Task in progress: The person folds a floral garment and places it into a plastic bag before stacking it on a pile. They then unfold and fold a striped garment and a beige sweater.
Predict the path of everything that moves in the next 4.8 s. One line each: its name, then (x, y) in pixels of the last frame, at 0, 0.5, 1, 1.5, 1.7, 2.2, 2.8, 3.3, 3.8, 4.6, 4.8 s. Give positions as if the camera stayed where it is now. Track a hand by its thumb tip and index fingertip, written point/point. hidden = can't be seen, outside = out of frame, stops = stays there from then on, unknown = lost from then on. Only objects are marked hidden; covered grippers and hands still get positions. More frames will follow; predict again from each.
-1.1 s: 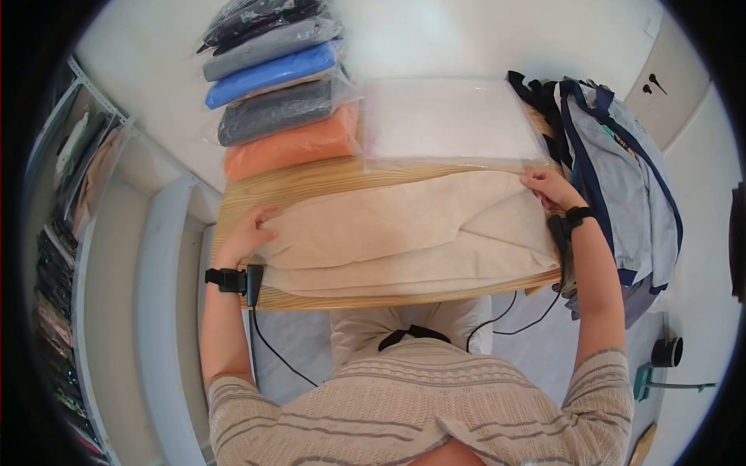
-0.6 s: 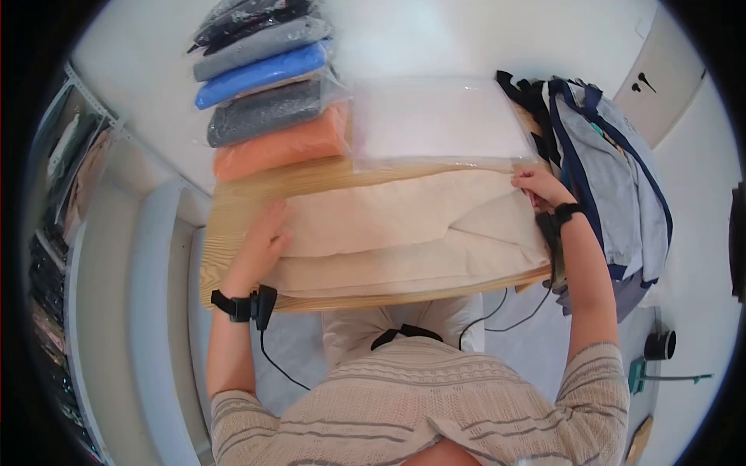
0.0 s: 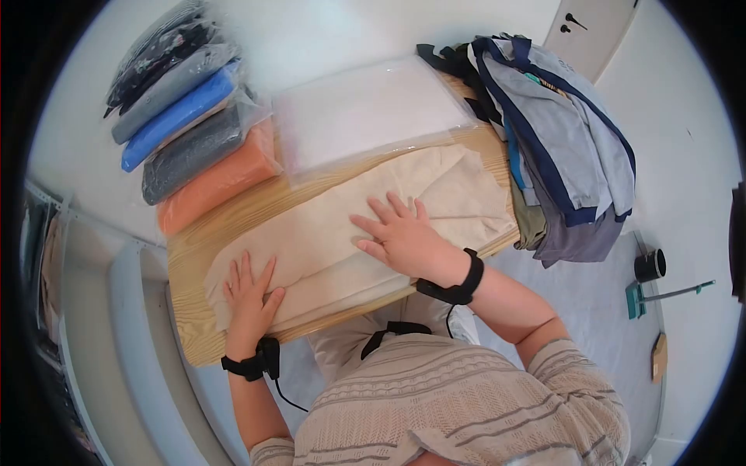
beige sweater: (361, 239) (361, 239) (361, 239) (361, 239) (361, 239) (347, 244) (341, 250) (387, 230) (385, 228) (386, 229) (382, 236)
right hand: (367, 242)/(361, 211) (395, 223)/(397, 187) (437, 187)/(441, 170) (370, 264)/(365, 228) (364, 266)/(358, 229) (331, 290)/(321, 256) (332, 290)/(323, 256) (314, 306)/(301, 276) (326, 305)/(314, 271) (369, 268)/(363, 232) (376, 276)/(365, 242)

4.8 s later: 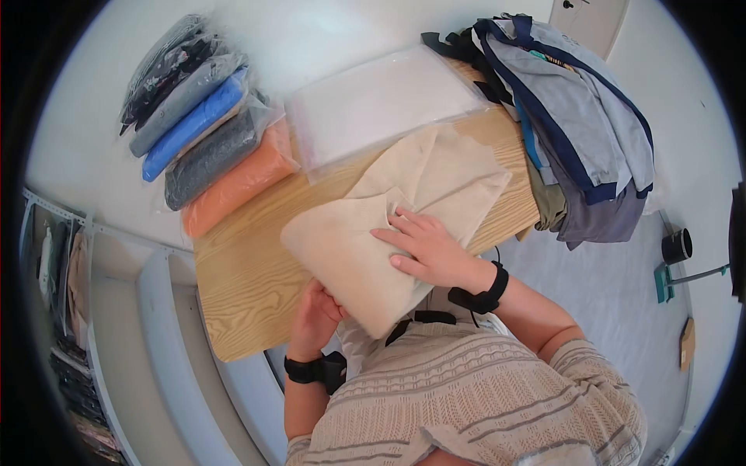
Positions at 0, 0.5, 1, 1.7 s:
beige sweater: (402, 224) (402, 234) (420, 219) (425, 231)
left hand: (319, 290)/(334, 267) (315, 281)/(305, 262) (357, 274)/(336, 253) (373, 322)/(388, 277)
right hand: (394, 262)/(381, 230) (418, 257)/(429, 218) (436, 204)/(444, 171) (465, 270)/(439, 249)

